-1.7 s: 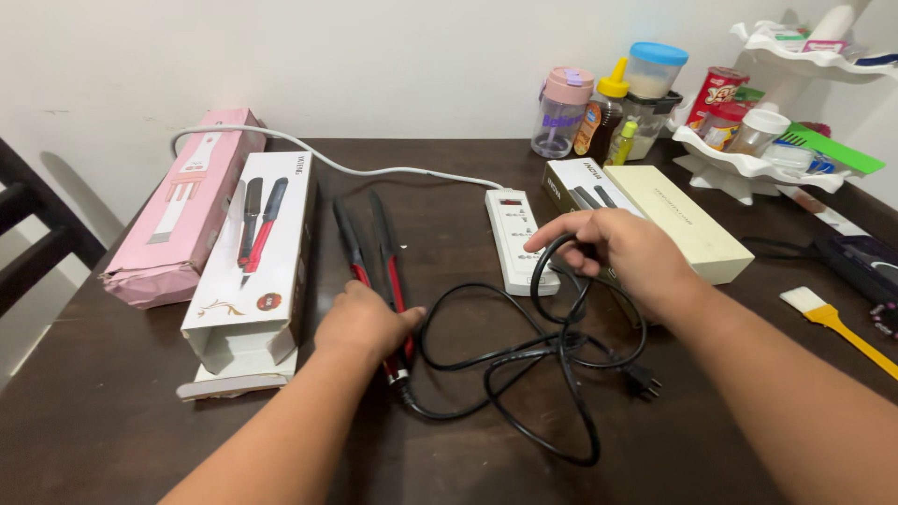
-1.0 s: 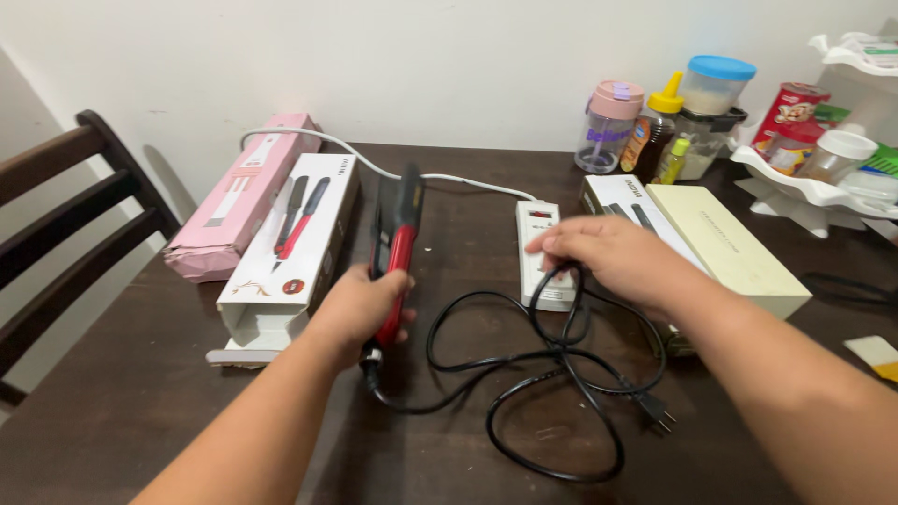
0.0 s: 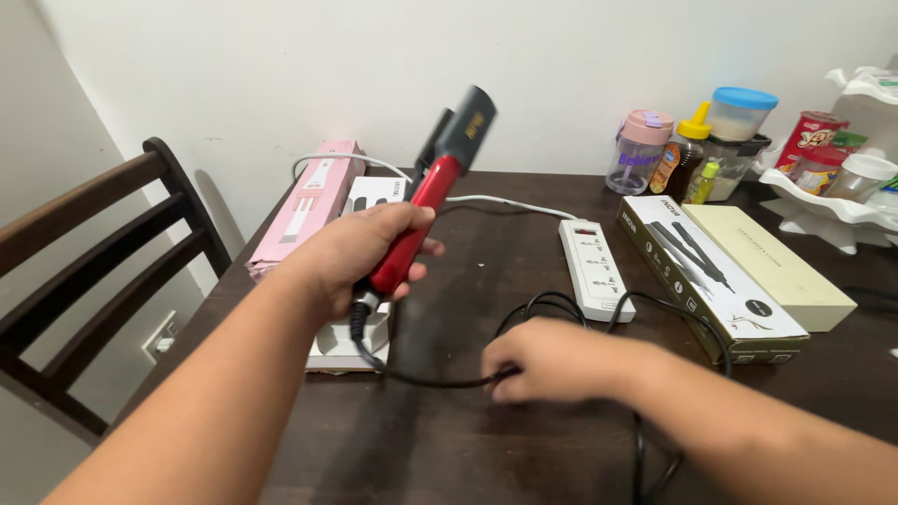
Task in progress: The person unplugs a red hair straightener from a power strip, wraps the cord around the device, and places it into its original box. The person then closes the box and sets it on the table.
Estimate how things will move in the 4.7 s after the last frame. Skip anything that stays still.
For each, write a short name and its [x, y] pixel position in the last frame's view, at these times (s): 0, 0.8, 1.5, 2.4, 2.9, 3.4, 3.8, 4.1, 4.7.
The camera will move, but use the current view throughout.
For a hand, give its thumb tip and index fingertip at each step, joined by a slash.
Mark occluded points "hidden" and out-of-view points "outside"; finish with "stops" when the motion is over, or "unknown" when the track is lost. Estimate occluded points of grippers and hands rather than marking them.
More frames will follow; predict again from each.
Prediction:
red and black hair straightener with cord: [432, 189] [452, 237] [433, 252] [435, 329] [448, 358] [468, 310] [425, 213] [379, 177] [374, 248]
left hand: [425, 214]/[429, 226] [427, 278]/[450, 277] [409, 314]/[421, 277] [379, 366]/[406, 346] [390, 386]/[386, 377] [368, 333]/[379, 351] [379, 250]/[381, 272] [364, 221]/[342, 225] [375, 291]/[357, 272]
right hand: [501, 401]/[497, 388] [526, 234]/[534, 245] [542, 221]/[576, 237] [431, 184]/[436, 176] [458, 201]/[460, 191] [487, 251]/[483, 261] [455, 337]/[443, 307] [472, 360]/[456, 328] [450, 261]/[455, 260]

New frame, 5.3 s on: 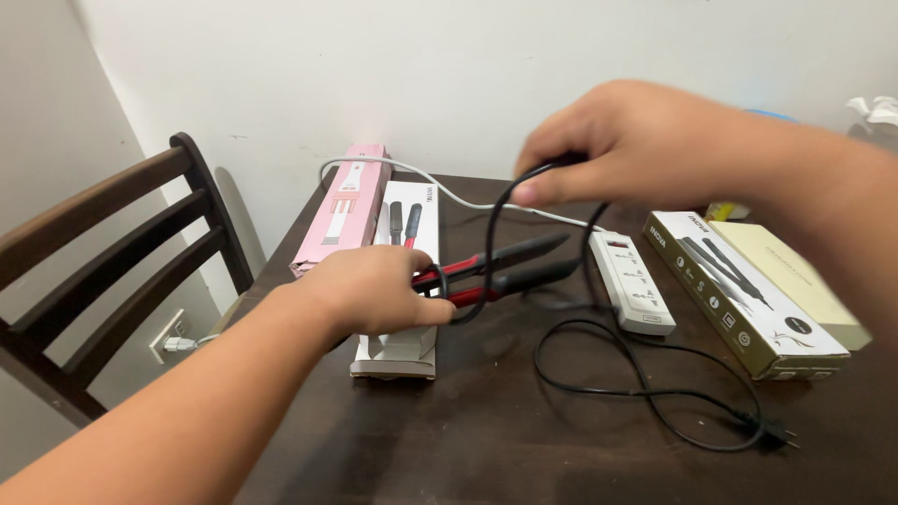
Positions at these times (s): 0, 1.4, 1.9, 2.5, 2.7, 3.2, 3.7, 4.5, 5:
red and black hair straightener with cord: [466, 282] [492, 341] [470, 330] [520, 256] [499, 219] [431, 192] [448, 259] [482, 329] [506, 342]
left hand: [447, 317]/[419, 283] [483, 386]/[440, 332] [452, 340]/[414, 315] [479, 262]/[462, 270] [468, 222]/[472, 208] [430, 216]/[387, 205] [453, 282]/[417, 247] [455, 372]/[434, 316] [457, 370]/[432, 337]
right hand: [521, 201]/[529, 196] [455, 208]/[478, 185] [546, 225]/[553, 216] [555, 221]/[518, 253] [501, 328]/[487, 327] [520, 323]/[512, 332] [516, 244]/[523, 245] [508, 243]/[521, 225] [522, 252]/[513, 246]

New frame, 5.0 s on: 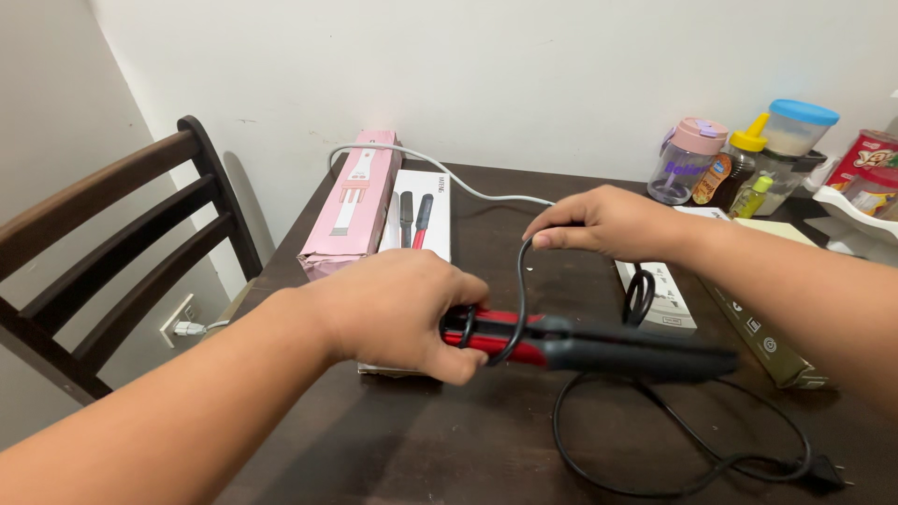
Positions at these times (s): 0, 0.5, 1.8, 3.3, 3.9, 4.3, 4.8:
red and black hair straightener with cord: [519, 339] [537, 320] [441, 181] [504, 196] [452, 216] [461, 254] [478, 300]
left hand: [470, 369]/[444, 333] [476, 360]/[522, 288] [435, 203]/[414, 206] [495, 222]/[469, 234] [451, 249]/[411, 236] [456, 292]/[420, 270] [450, 338]/[445, 275]
right hand: [538, 246]/[528, 240] [548, 263]/[528, 277] [588, 326]/[561, 322] [538, 292]/[512, 246] [547, 320]/[556, 312] [552, 280]/[545, 265] [503, 246]/[523, 224]

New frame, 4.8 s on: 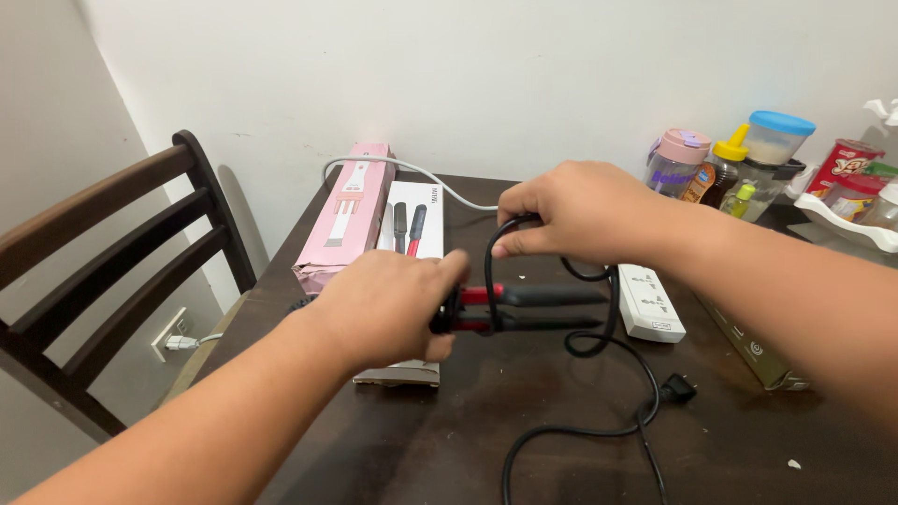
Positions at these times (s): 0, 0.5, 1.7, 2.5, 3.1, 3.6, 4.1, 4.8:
red and black hair straightener with cord: [474, 309] [488, 326] [453, 225] [434, 240] [464, 301] [495, 335] [486, 349] [469, 313]
left hand: [447, 346]/[442, 284] [454, 367]/[494, 294] [450, 260]/[419, 221] [436, 271]/[399, 241] [447, 336]/[447, 284] [446, 358]/[543, 286] [442, 383]/[505, 314] [424, 346]/[468, 280]
right hand: [499, 256]/[517, 234] [502, 275]/[532, 253] [604, 353]/[551, 346] [618, 321]/[608, 321] [528, 228]/[537, 214] [525, 224]/[527, 211] [532, 251]/[515, 229] [634, 270]/[617, 261]

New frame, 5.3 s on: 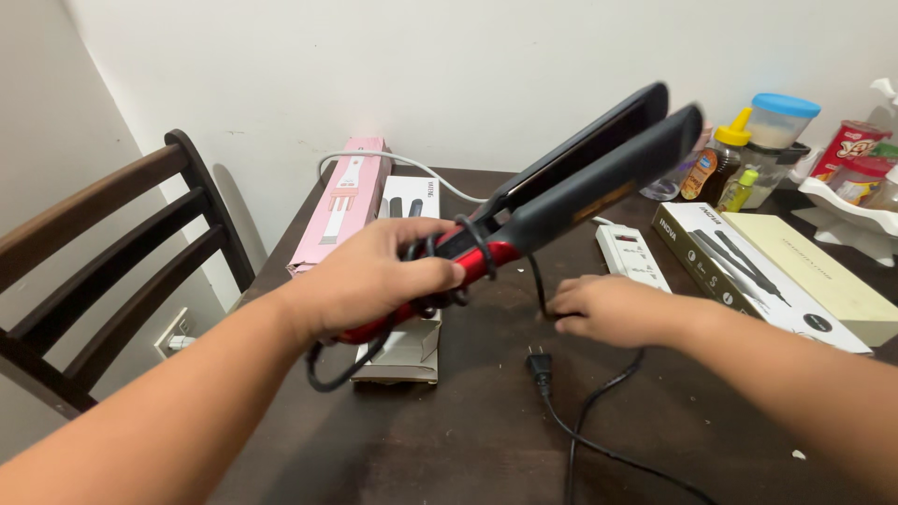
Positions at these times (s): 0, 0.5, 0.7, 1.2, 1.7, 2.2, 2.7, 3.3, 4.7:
red and black hair straightener with cord: [491, 241] [516, 228] [487, 202] [431, 188] [439, 244] [473, 297] [495, 322] [496, 300] [449, 283]
left hand: [456, 274]/[470, 248] [478, 249]/[494, 266] [465, 230]/[469, 245] [409, 207]/[416, 238] [442, 276]/[412, 258] [463, 341]/[447, 291] [466, 368]/[515, 284] [478, 344]/[506, 260] [434, 323]/[427, 269]
right hand: [562, 332]/[543, 307] [496, 304]/[484, 276] [524, 299]/[506, 275] [590, 260]/[584, 263] [575, 229]/[567, 218] [497, 222]/[476, 217] [491, 242]/[481, 230] [595, 246]/[568, 237] [544, 286]/[548, 279]

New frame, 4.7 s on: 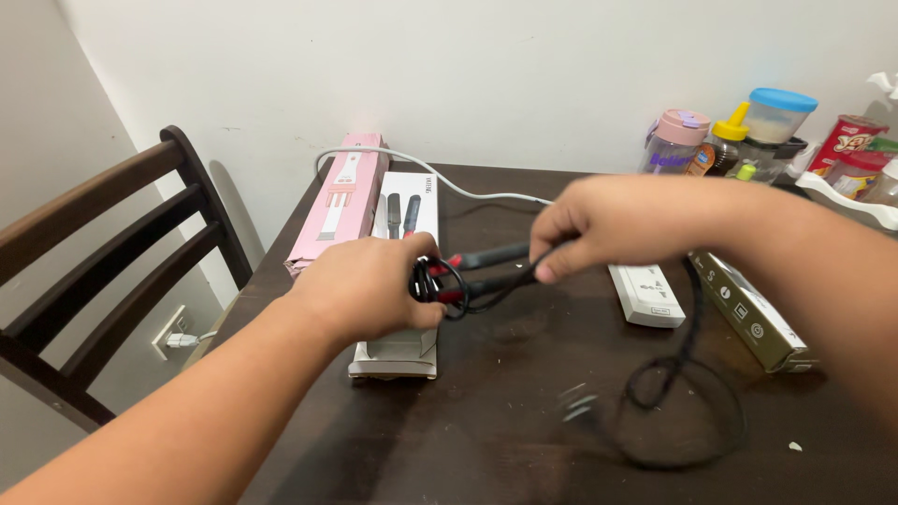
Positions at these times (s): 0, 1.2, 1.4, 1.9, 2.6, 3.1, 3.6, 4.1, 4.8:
red and black hair straightener with cord: [446, 279] [485, 320] [483, 323] [457, 292] [401, 193] [392, 230] [449, 292] [490, 323] [468, 323]
left hand: [431, 319]/[424, 265] [480, 370]/[466, 265] [482, 373]/[495, 283] [467, 339]/[459, 262] [416, 213]/[387, 184] [414, 248]/[374, 225] [451, 336]/[438, 270] [467, 359]/[465, 263] [445, 359]/[474, 287]
right hand: [541, 282]/[545, 274] [497, 274]/[508, 267] [502, 285]/[504, 270] [581, 238]/[566, 228] [552, 293]/[542, 283] [536, 276]/[537, 274] [520, 192]/[510, 187] [487, 205]/[484, 197] [539, 249]/[518, 226]

